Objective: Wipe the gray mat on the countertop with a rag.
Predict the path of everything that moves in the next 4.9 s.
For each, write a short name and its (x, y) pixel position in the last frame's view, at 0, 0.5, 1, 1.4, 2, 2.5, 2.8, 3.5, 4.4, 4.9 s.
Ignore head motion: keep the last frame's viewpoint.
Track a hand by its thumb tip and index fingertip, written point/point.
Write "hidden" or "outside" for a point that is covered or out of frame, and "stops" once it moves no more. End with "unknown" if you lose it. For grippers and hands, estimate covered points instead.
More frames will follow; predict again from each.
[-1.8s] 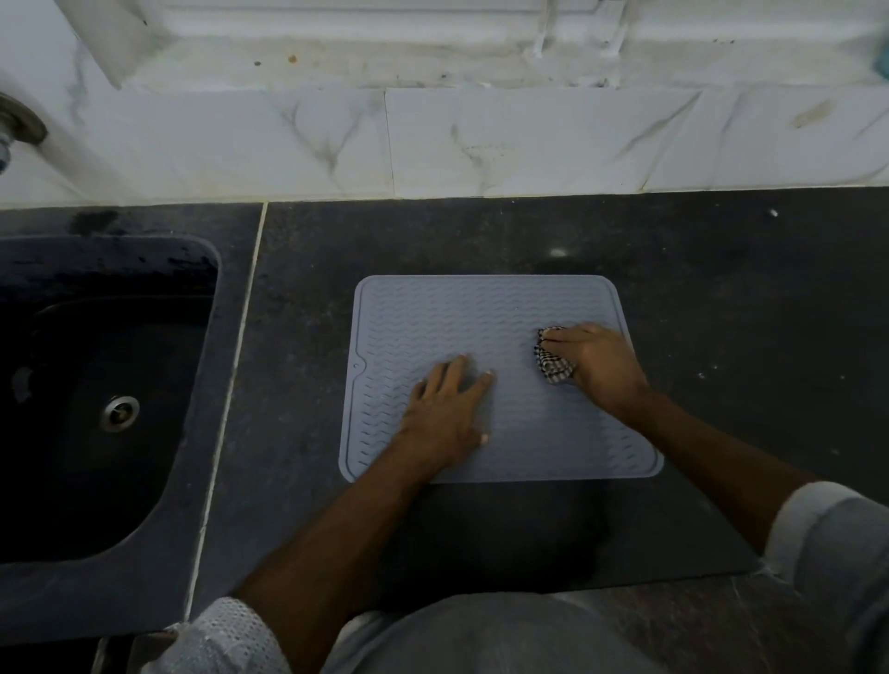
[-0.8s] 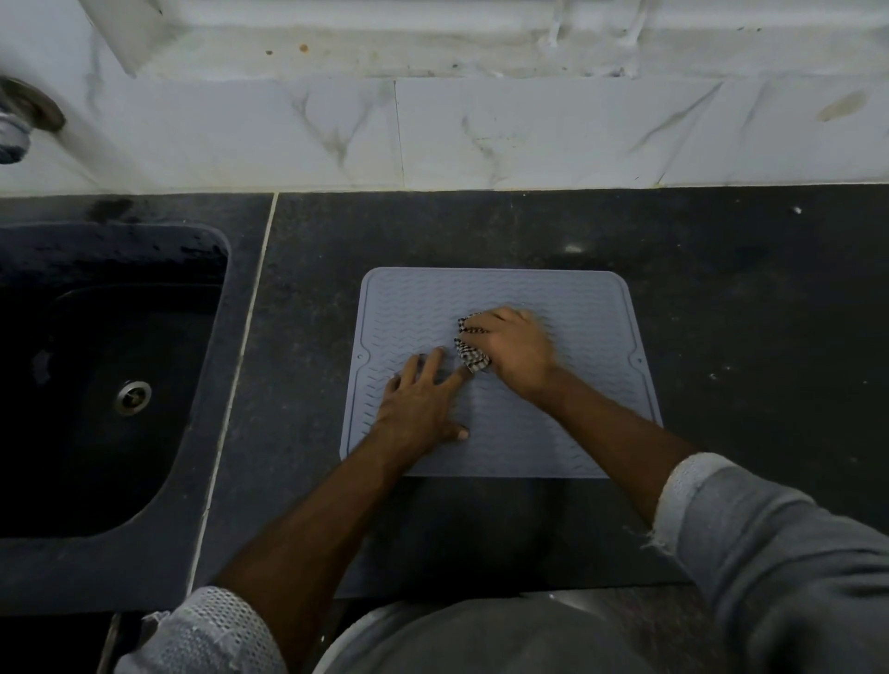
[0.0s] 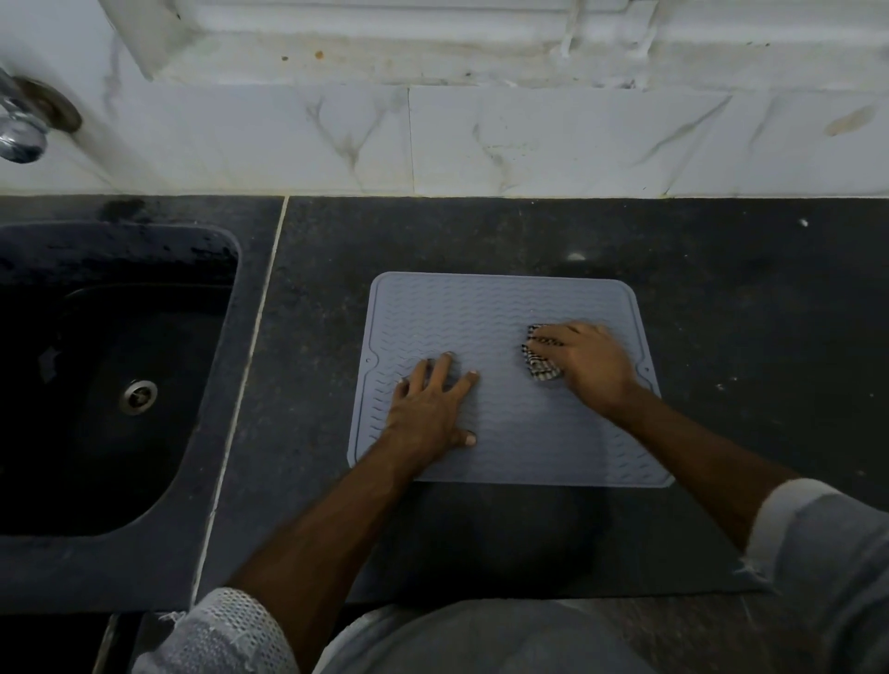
black and white checkered rag: (542, 353) (523, 350) (492, 350) (462, 348) (525, 351) (452, 342) (493, 341) (454, 345) (480, 350) (464, 347)
left hand: (472, 438)/(473, 364) (472, 440)/(473, 365) (472, 441)/(472, 366) (472, 438)/(470, 365) (462, 434)/(454, 363) (439, 447)/(432, 365) stops
right hand: (566, 372)/(536, 344) (540, 364)/(514, 338) (508, 358)/(482, 336) (477, 354)/(456, 332) (543, 371)/(519, 342) (466, 351)/(439, 328) (498, 350)/(479, 328) (472, 356)/(445, 334) (510, 371)/(475, 347) (490, 358)/(454, 339)

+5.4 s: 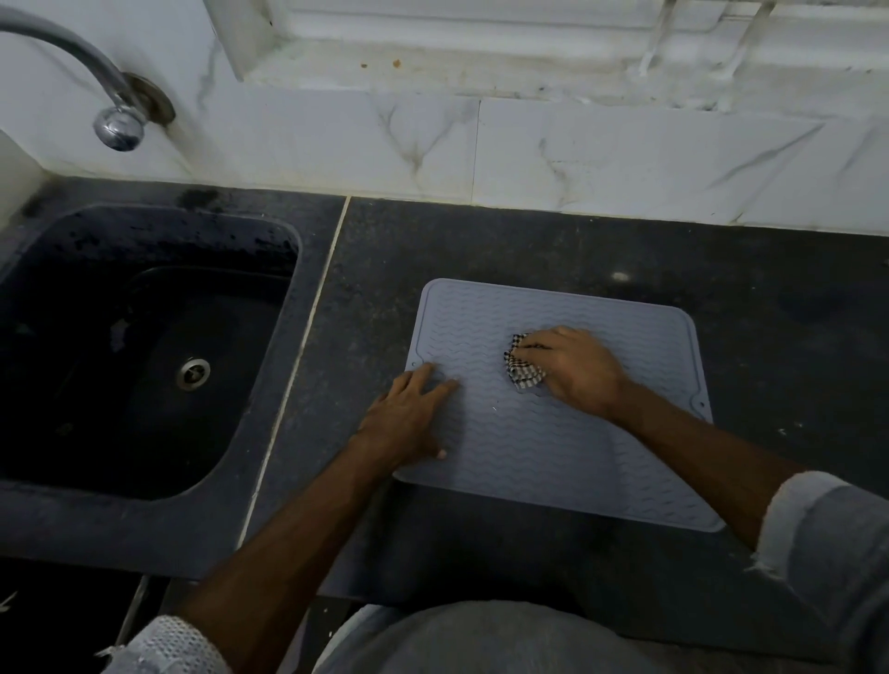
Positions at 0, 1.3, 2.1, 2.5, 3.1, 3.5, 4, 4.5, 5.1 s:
black and white checkered rag: (525, 361) (486, 352) (427, 347) (497, 356) (436, 373) (470, 380) (486, 390) (483, 398) (489, 360)
left hand: (444, 453)/(453, 376) (444, 455)/(455, 377) (445, 457)/(453, 378) (442, 456)/(450, 376) (439, 454)/(413, 351) (438, 453)/(411, 348) (437, 451)/(412, 350) (438, 452)/(414, 352) (475, 447)/(459, 344)
right hand: (538, 381)/(519, 351) (500, 359)/(472, 336) (437, 354)/(412, 333) (526, 373)/(488, 352) (450, 379)/(420, 358) (485, 394)/(457, 370) (500, 407)/(473, 380) (499, 420)/(470, 391) (502, 369)/(484, 347)

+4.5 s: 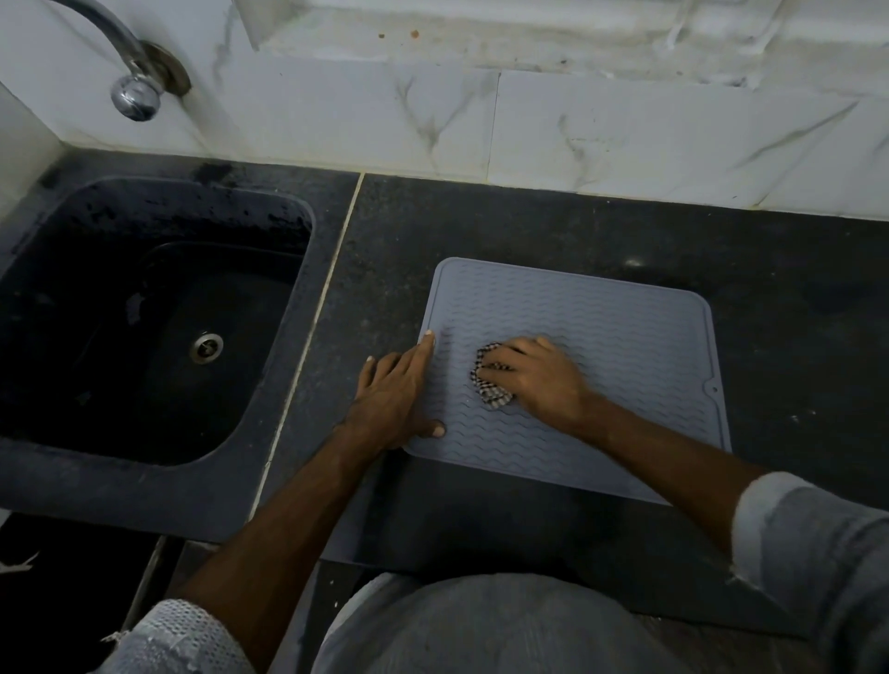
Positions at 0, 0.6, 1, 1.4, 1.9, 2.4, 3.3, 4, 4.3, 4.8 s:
black and white checkered rag: (493, 377) (500, 339) (539, 368) (490, 368) (501, 369) (536, 376) (575, 391) (586, 380) (559, 366) (554, 368)
left hand: (448, 429)/(426, 329) (484, 424)/(471, 322) (479, 426)/(466, 322) (479, 427)/(472, 323) (478, 426)/(474, 324) (479, 426)/(474, 327) (513, 424)/(505, 339) (530, 431)/(528, 337) stops
right hand: (509, 400)/(481, 370) (514, 349)/(496, 326) (551, 384)/(523, 357) (499, 377)/(474, 358) (515, 387)/(489, 365) (551, 396)/(526, 373) (594, 406)/(568, 377) (599, 397)/(576, 371) (572, 380)/(545, 353) (563, 378)/(538, 351)

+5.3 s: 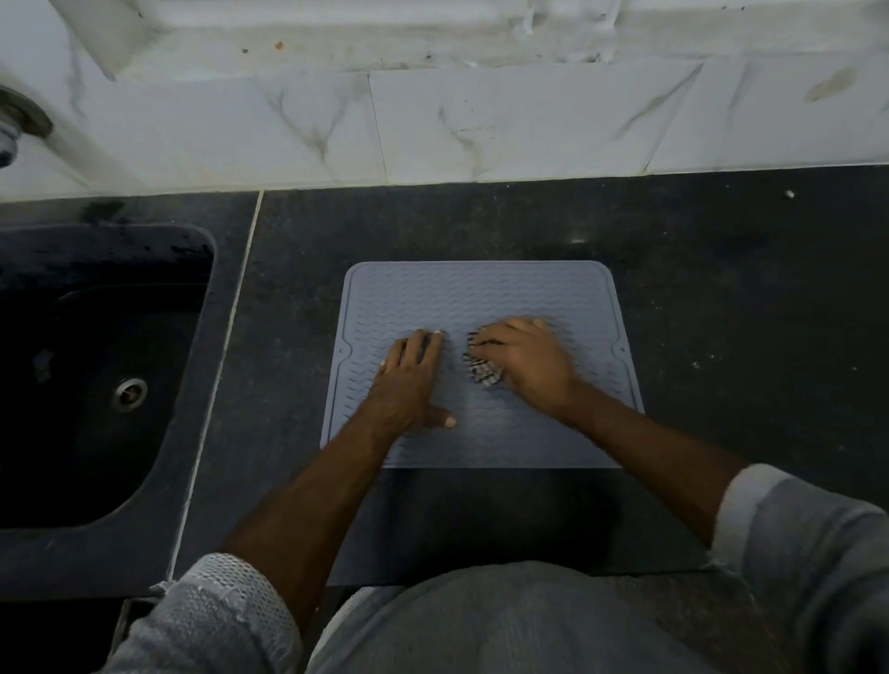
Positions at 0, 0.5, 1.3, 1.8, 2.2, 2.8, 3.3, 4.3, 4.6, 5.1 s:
black and white checkered rag: (485, 359) (510, 372) (471, 370) (515, 376) (494, 349) (506, 347) (537, 350) (558, 358) (557, 358) (593, 351)
left hand: (453, 421)/(435, 328) (454, 420)/(432, 325) (454, 422)/(436, 327) (462, 413)/(436, 327) (489, 417)/(469, 320) (487, 420)/(479, 325) (485, 420)/(476, 328) (485, 418)/(478, 327) (502, 412)/(490, 327) (517, 416)/(513, 330)
right hand: (492, 372)/(474, 346) (523, 392)/(499, 369) (489, 381)/(460, 360) (529, 402)/(503, 370) (509, 355)/(488, 334) (521, 359)/(499, 336) (551, 363)/(529, 341) (577, 385)/(547, 359) (570, 378)/(547, 353) (605, 372)/(586, 350)

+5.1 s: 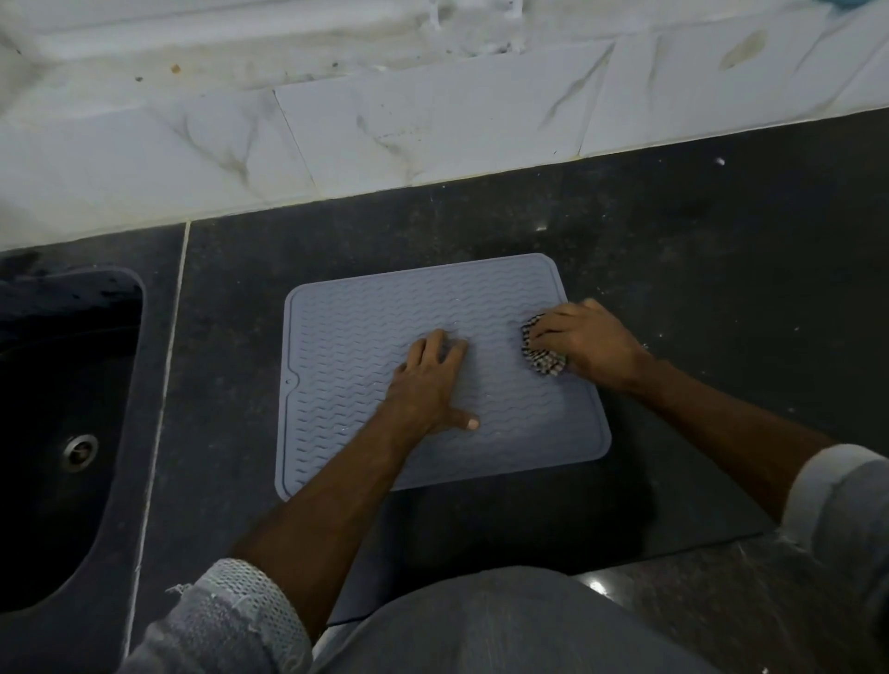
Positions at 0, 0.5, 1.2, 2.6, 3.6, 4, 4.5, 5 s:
black and white checkered rag: (543, 346) (514, 348) (529, 361) (549, 379) (552, 368) (477, 388) (478, 383) (520, 383)
left hand: (475, 423)/(461, 335) (475, 425)/(461, 335) (476, 424)/(460, 334) (476, 425)/(461, 336) (462, 425)/(439, 346) (449, 433)/(426, 351) stops
right hand: (557, 366)/(536, 346) (529, 363)/(503, 344) (543, 382)/(520, 360) (558, 400)/(540, 375) (570, 389)/(547, 366) (494, 411)/(465, 384) (489, 396)/(467, 370) (529, 391)/(509, 374)

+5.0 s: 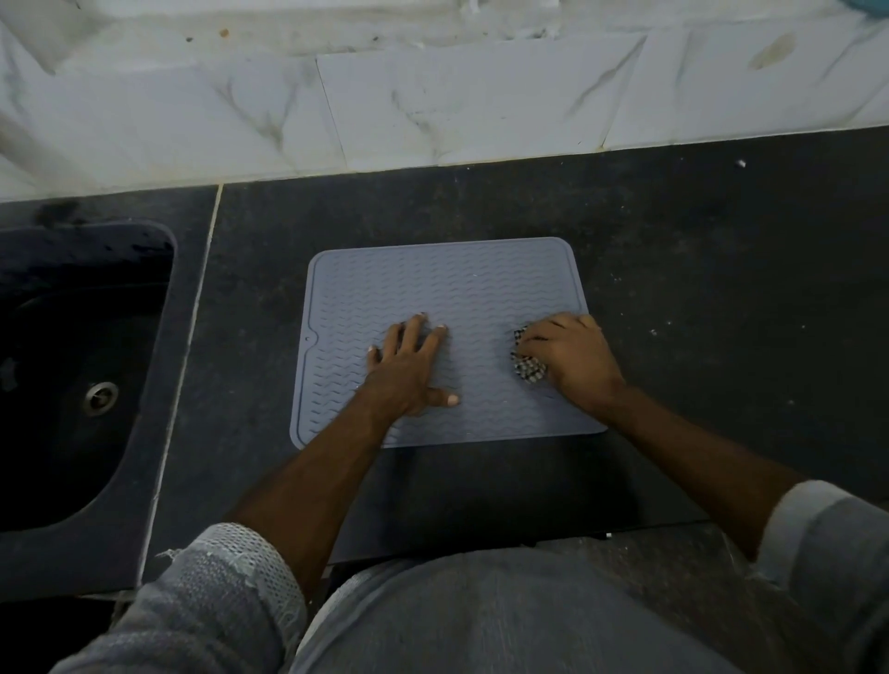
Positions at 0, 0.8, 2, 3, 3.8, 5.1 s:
black and white checkered rag: (529, 356) (523, 359) (416, 367) (450, 366) (430, 362) (409, 366)
left hand: (456, 400)/(442, 321) (442, 398)/(430, 328) (405, 412)/(388, 335) (400, 411)/(386, 337) (346, 408)/(330, 333) (335, 413)/(327, 324)
right hand: (537, 364)/(520, 347) (538, 379)/(516, 356) (428, 382)/(406, 359) (470, 378)/(443, 361) (455, 382)/(426, 359) (436, 391)/(401, 366)

